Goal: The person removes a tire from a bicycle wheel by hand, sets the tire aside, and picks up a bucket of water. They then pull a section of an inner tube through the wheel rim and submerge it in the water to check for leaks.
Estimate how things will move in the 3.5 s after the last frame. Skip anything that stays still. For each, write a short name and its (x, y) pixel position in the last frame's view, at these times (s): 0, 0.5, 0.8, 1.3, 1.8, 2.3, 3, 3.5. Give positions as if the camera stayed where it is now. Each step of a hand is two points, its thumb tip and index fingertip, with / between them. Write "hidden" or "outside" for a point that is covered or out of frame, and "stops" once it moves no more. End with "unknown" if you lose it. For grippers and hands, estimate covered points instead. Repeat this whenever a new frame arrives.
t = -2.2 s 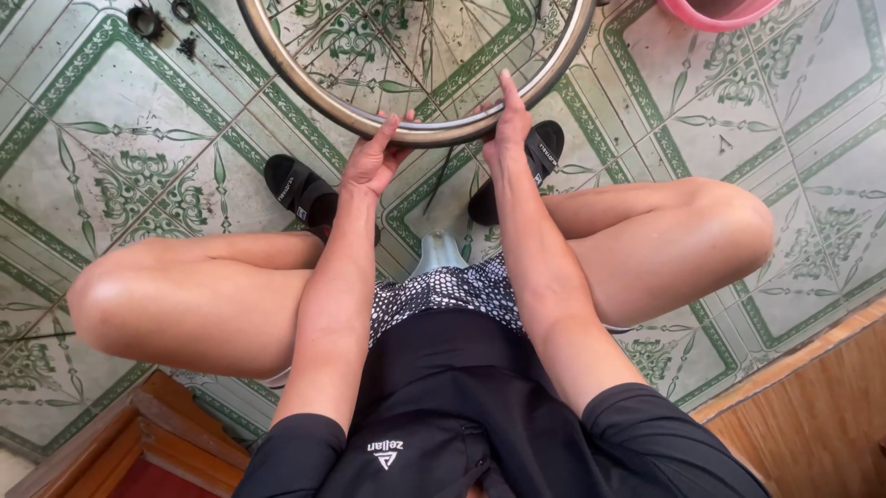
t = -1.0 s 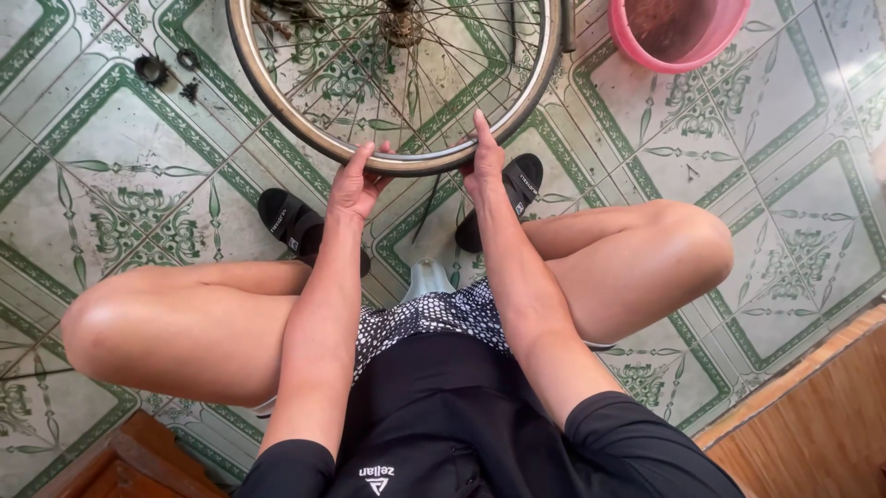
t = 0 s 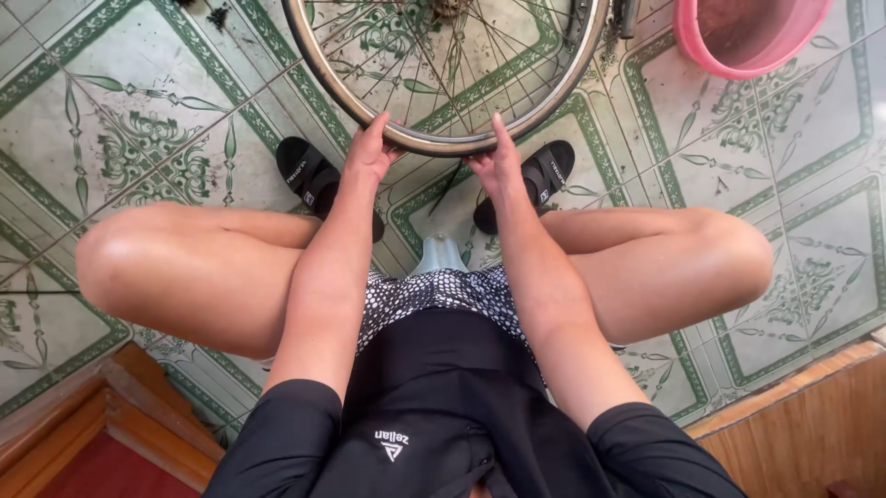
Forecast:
bicycle wheel with tire: (447, 14) (461, 27) (462, 9) outside outside outside outside (462, 6)
left hand: (386, 111)/(390, 112) (409, 119)/(419, 120) (408, 117)/(420, 122) (408, 122)/(419, 123) (408, 124)/(423, 124) (418, 124)/(428, 123) (428, 127)/(440, 129) (428, 137)/(438, 137)
right hand: (498, 114)/(481, 125) (489, 114)/(479, 125) (484, 119)/(478, 130) (486, 117)/(480, 128) (489, 116)/(477, 129) (495, 116)/(487, 130) (503, 117)/(487, 133) (474, 111)/(484, 122)

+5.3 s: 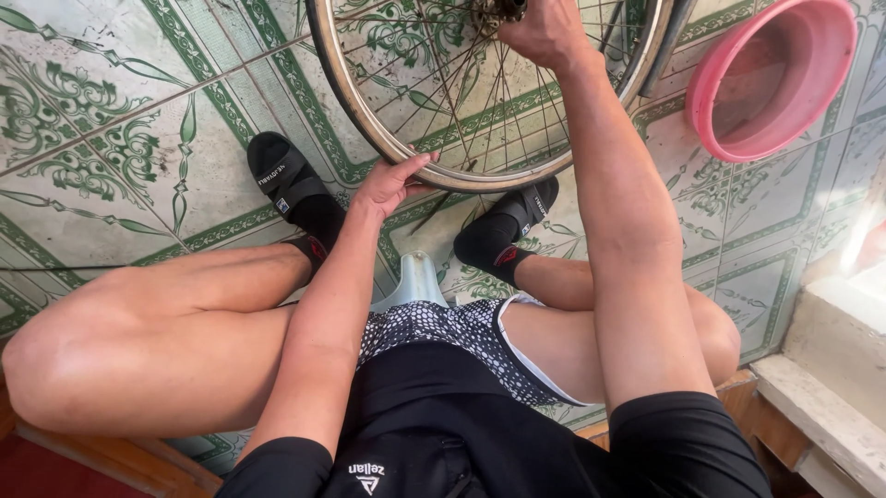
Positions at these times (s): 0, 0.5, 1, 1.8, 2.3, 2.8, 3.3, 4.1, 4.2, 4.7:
bicycle wheel with tire: (489, 22) (483, 28) (484, 42) (517, 23) (536, 29) (533, 28) (515, 33) (490, 86) (472, 93) (472, 93)
left hand: (424, 157)/(423, 153) (422, 156)/(429, 152) (423, 154)/(430, 149) (422, 152)/(424, 146) (421, 154)/(425, 147) (423, 156)/(429, 150) (426, 157)/(432, 152) (441, 161)/(426, 156) (442, 173)/(418, 158) (413, 151)/(414, 151)

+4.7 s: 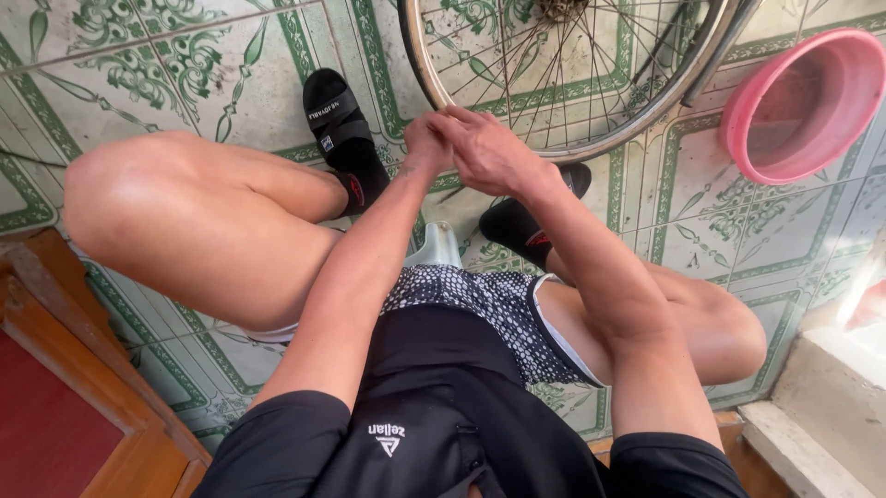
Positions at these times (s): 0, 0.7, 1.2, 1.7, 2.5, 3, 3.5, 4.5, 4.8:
bicycle wheel with tire: (561, 14) (561, 14) (561, 14) (561, 14) (561, 14) (561, 14) (561, 14) (561, 60) (554, 66)
left hand: (452, 125)/(452, 127) (455, 121)/(451, 125) (443, 121)/(438, 135) (449, 131)/(437, 131) (449, 132)/(439, 137) (442, 140)/(427, 137) (443, 134)/(434, 140) (453, 84)/(423, 74) (459, 93)/(450, 87)
right hand: (460, 145)/(433, 115) (474, 140)/(443, 115) (452, 170)/(405, 143) (442, 179)/(403, 145) (464, 183)/(417, 133) (449, 180)/(401, 144) (460, 185)/(423, 135) (598, 117)/(622, 123) (590, 134)/(592, 153)

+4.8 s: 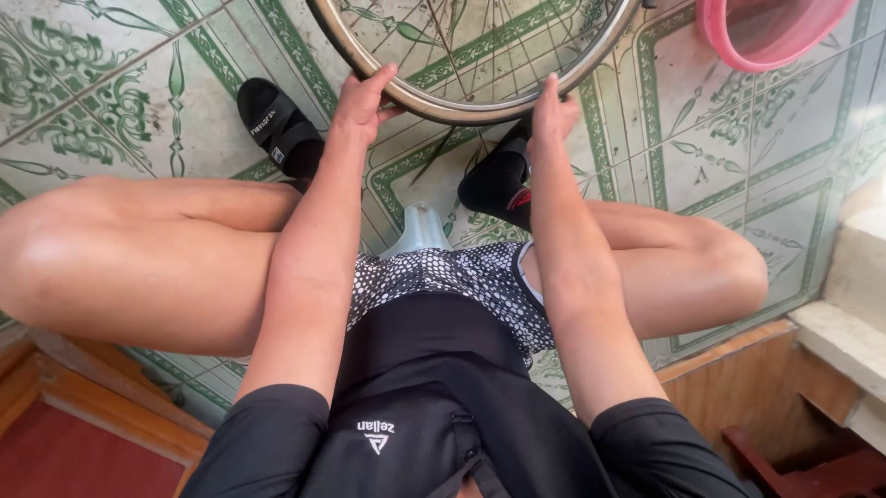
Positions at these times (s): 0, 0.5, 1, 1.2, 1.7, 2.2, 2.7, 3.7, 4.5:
bicycle wheel with tire: (473, 11) outside outside outside outside outside outside outside outside
left hand: (392, 67)/(386, 63) (409, 75)/(411, 74) (372, 57)/(370, 55) (380, 61)/(385, 63) (390, 35)/(395, 34) outside outside outside outside
right hand: (549, 74)/(559, 93) (476, 85)/(462, 90) (474, 98)/(459, 101) (481, 95)/(462, 101) (509, 78)/(490, 84) (554, 43)/(529, 51) (589, 42)/(553, 34) (482, 41)/(433, 40) (374, 31)/(343, 38)

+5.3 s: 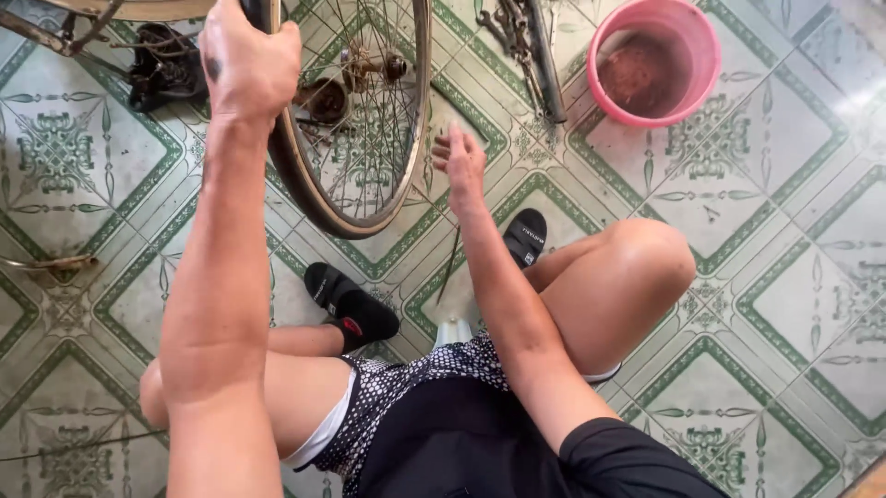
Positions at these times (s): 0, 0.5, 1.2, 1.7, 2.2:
bicycle wheel with tire: (353, 69) (363, 111) (365, 131) (346, 135) (327, 140)
left hand: (293, 28)/(272, 33) (259, 195)/(237, 150) (255, 141)/(230, 108) (241, 165)/(188, 100) (349, 81)/(332, 74)
right hand: (457, 124)/(442, 133) (461, 10)/outside (404, 68)/(406, 46) (453, 89)/(441, 30) (454, 93)/(471, 60)

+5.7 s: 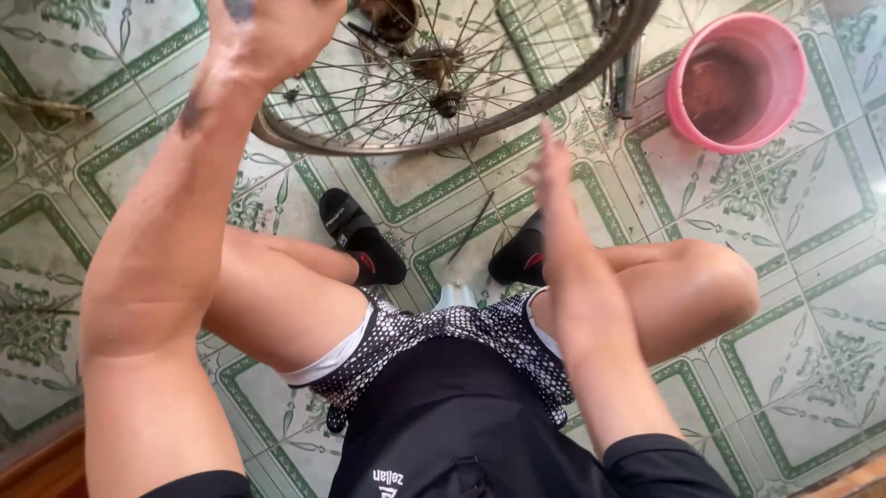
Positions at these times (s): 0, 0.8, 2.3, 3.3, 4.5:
bicycle wheel with tire: (436, 62) (348, 80) (438, 142) (431, 107) (432, 161)
thin dark metal tool: (471, 227) (471, 227) (487, 203) (500, 142) (440, 151)
left hand: (326, 4)/(305, 11) (231, 50)/(207, 27) (361, 93)/(355, 100) (366, 156)/(336, 171) (388, 189)/(356, 186)
right hand: (543, 124)/(541, 143) (442, 192)/(450, 201) (485, 207)/(493, 208) (525, 153)/(523, 152) (461, 157)/(466, 160)

